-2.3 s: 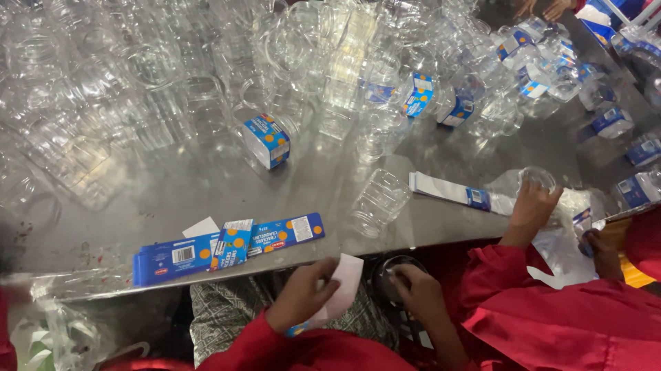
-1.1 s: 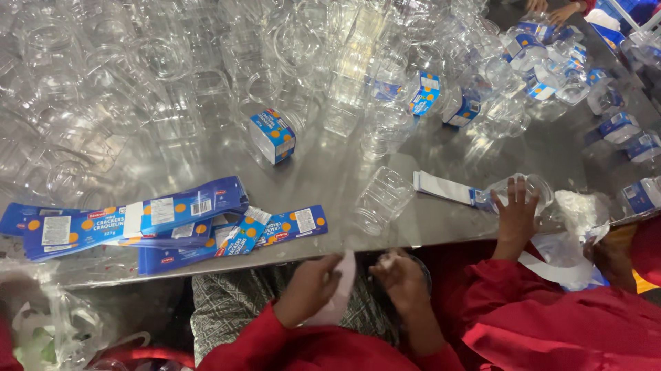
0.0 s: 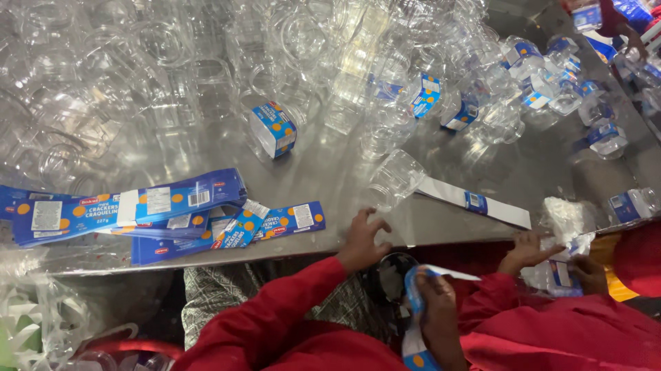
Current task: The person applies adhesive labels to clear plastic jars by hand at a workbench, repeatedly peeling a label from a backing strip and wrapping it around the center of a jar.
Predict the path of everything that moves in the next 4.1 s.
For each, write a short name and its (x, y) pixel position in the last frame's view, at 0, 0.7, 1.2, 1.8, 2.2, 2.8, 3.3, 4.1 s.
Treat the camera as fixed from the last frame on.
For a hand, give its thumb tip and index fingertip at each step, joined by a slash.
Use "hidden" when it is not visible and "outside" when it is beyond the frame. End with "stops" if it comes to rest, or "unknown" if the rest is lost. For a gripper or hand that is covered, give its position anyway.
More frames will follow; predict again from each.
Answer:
clear plastic jar: (395, 179) (338, 218) (292, 281) (299, 284) (296, 287) (300, 264) (312, 275) (309, 287)
blue cracker label: (416, 314) (418, 303) (360, 311) (319, 299) (310, 265) (318, 267) (325, 278) (316, 287)
left hand: (389, 244)/(387, 228) (338, 210)/(340, 195) (303, 293)/(300, 261) (294, 303)/(285, 282) (287, 272)/(289, 255) (293, 278)/(287, 258) (297, 291)/(292, 278) (278, 269)/(284, 233)
right hand: (419, 281)/(415, 277) (422, 279)/(415, 276) (362, 297)/(363, 299) (329, 285)/(325, 278) (330, 304)/(324, 252) (337, 265)/(332, 256) (350, 252)/(351, 232) (324, 323)/(342, 267)

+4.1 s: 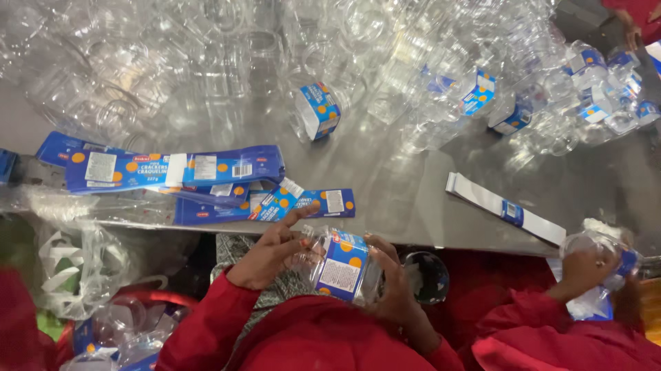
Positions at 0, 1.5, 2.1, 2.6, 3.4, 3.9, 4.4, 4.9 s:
clear plastic jar: (341, 265) (348, 158) stops
blue cracker label: (342, 266) (348, 153) stops
blue cracker label: hidden hidden hidden hidden (158, 183) (310, 239) (333, 264) (330, 262)
small banded stack of blue labels: (266, 205) (266, 205) (266, 205) (264, 211) (294, 210) (285, 207) stops
left hand: (307, 244)/(316, 209) (327, 230)/(329, 204) (327, 227)/(328, 215) (324, 215)/(326, 196) (143, 190)/(117, 173) (316, 242)/(314, 223) (341, 254)/(341, 242) (331, 253)/(336, 238)
right hand: (344, 302)/(371, 251) (383, 234)/(385, 215) (381, 238)/(381, 221) (382, 245)/(383, 229) (346, 250)/(351, 223) (365, 236)/(370, 206) (360, 244)/(363, 227) (370, 241)/(366, 228)

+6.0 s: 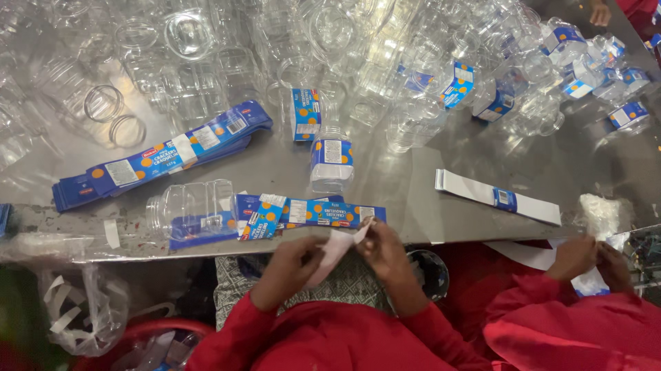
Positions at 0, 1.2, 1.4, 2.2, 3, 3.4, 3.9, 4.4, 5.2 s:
clear plastic jar: (192, 209) (192, 209) (192, 209) (192, 209) (192, 209) (192, 209) (192, 209) (212, 204) (329, 271)
blue cracker label: (330, 255) (256, 257) (312, 308) (293, 287) (340, 266) (329, 262) (404, 299) (395, 258) (352, 286)
left hand: (322, 256)/(328, 241) (186, 233)/(177, 212) (279, 273)/(268, 261) (227, 242)/(228, 239) (334, 259)/(338, 240) (322, 258)/(321, 239) (332, 239)/(341, 224) (189, 209)/(151, 187) (314, 288)/(307, 286)
right hand: (368, 224)/(364, 228) (355, 270)/(352, 273) (361, 251)/(359, 255) (374, 242)/(367, 239) (364, 238)/(359, 235) (420, 263)/(419, 256) (376, 264)/(368, 260) (397, 224)/(393, 222) (360, 270)/(368, 266)

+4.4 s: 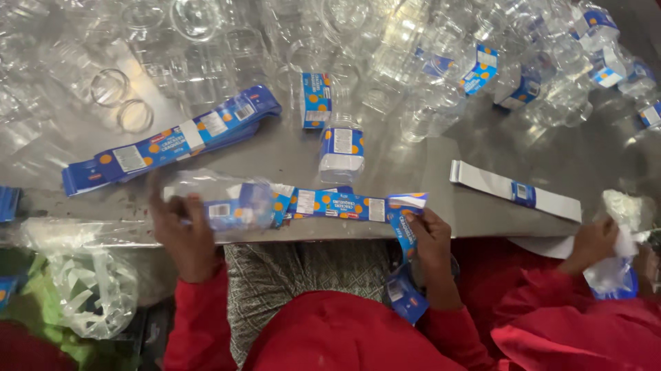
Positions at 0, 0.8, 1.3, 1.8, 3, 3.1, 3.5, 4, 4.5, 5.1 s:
clear plastic jar: (219, 204) (338, 270) (342, 262) (325, 190) (334, 240) (332, 233) (322, 198) (293, 157) stops
blue cracker label: (405, 253) (360, 279) (346, 265) (332, 204) (342, 243) (342, 239) (335, 193) (299, 171) stops
blue cracker label: hidden hidden hidden hidden hidden hidden (333, 243) (391, 222) (328, 230) (347, 263)
left hand: (198, 197)/(160, 174) (322, 280)/(315, 278) (319, 260)/(324, 220) (290, 215)/(288, 202) (332, 243)/(317, 218) (328, 239)/(312, 220) (326, 221)/(303, 212) (318, 190)/(313, 173) (325, 211)/(332, 211) (350, 255)/(347, 238)
right hand: (409, 218)/(404, 215) (369, 263)/(377, 259) (360, 252)/(361, 244) (358, 243)/(347, 233) (363, 213)/(373, 209) (370, 210)/(377, 196) (341, 240)/(329, 232) (414, 211)/(404, 208) (349, 297)/(341, 296) (373, 234)/(376, 218)

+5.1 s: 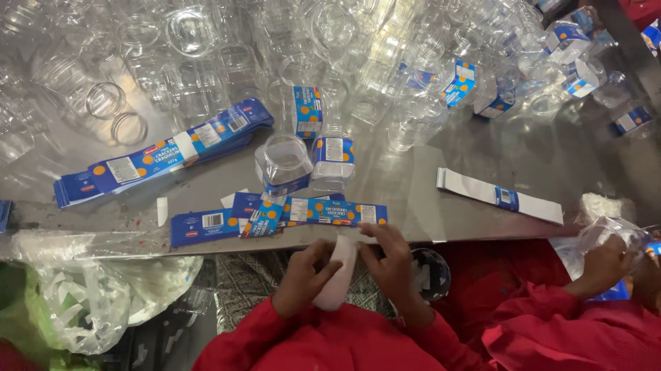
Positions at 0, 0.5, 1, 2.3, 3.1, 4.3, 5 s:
clear plastic jar: (283, 165) (283, 165) (283, 165) (283, 165) (283, 165) (277, 151) (280, 153)
blue cracker label: (337, 273) (328, 265) (323, 260) (335, 283) (410, 293) (409, 282) (495, 275)
clear plastic jar: (405, 128) (405, 128) (405, 128) (405, 128) (405, 128) (405, 128) (408, 144)
left hand: (340, 265)/(337, 249) (326, 252)/(323, 241) (316, 243)/(315, 243) (345, 262)/(349, 247) (388, 292)/(400, 281) (314, 177)/(318, 144) (434, 140)/(428, 124)
right hand: (362, 244)/(364, 227) (400, 224)/(394, 226) (420, 274)/(422, 266) (357, 257)/(356, 247) (392, 268)/(387, 257) (421, 258)/(415, 252) (516, 266)/(514, 261)

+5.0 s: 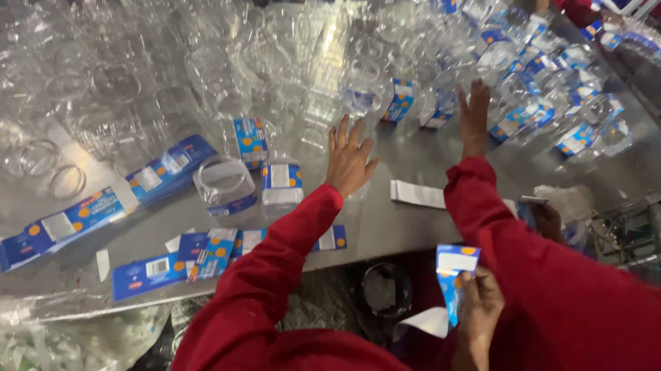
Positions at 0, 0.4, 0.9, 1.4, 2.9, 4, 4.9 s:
clear plastic jar: (282, 183) (282, 183) (282, 183) (282, 183) (282, 183) (282, 183) (296, 194)
blue cracker label: (281, 178) (281, 178) (281, 178) (281, 178) (281, 178) (281, 178) (295, 187)
clear plastic jar: (225, 187) (225, 187) (225, 187) (225, 187) (225, 187) (225, 187) (228, 200)
blue cracker label: (231, 205) (231, 205) (231, 205) (231, 205) (231, 205) (231, 205) (240, 218)
blue cracker label: (450, 289) (474, 291) (362, 312) (299, 329) (278, 256) (199, 362) hidden
clear plastic jar: (354, 170) (342, 211) (281, 312) (281, 318) (270, 257) (183, 349) hidden
left hand: (376, 163)/(368, 150) (342, 186)/(334, 174) (276, 293)/(268, 295) (256, 327)/(241, 328) (257, 291)/(247, 275) (182, 351)/(168, 351) (242, 213)/(235, 199)
right hand: (467, 277)/(466, 273) (490, 277)/(494, 270) (365, 297)/(366, 301) (308, 319)/(320, 312) (310, 298)/(302, 275) (277, 268)/(280, 241) (293, 164)/(292, 151)

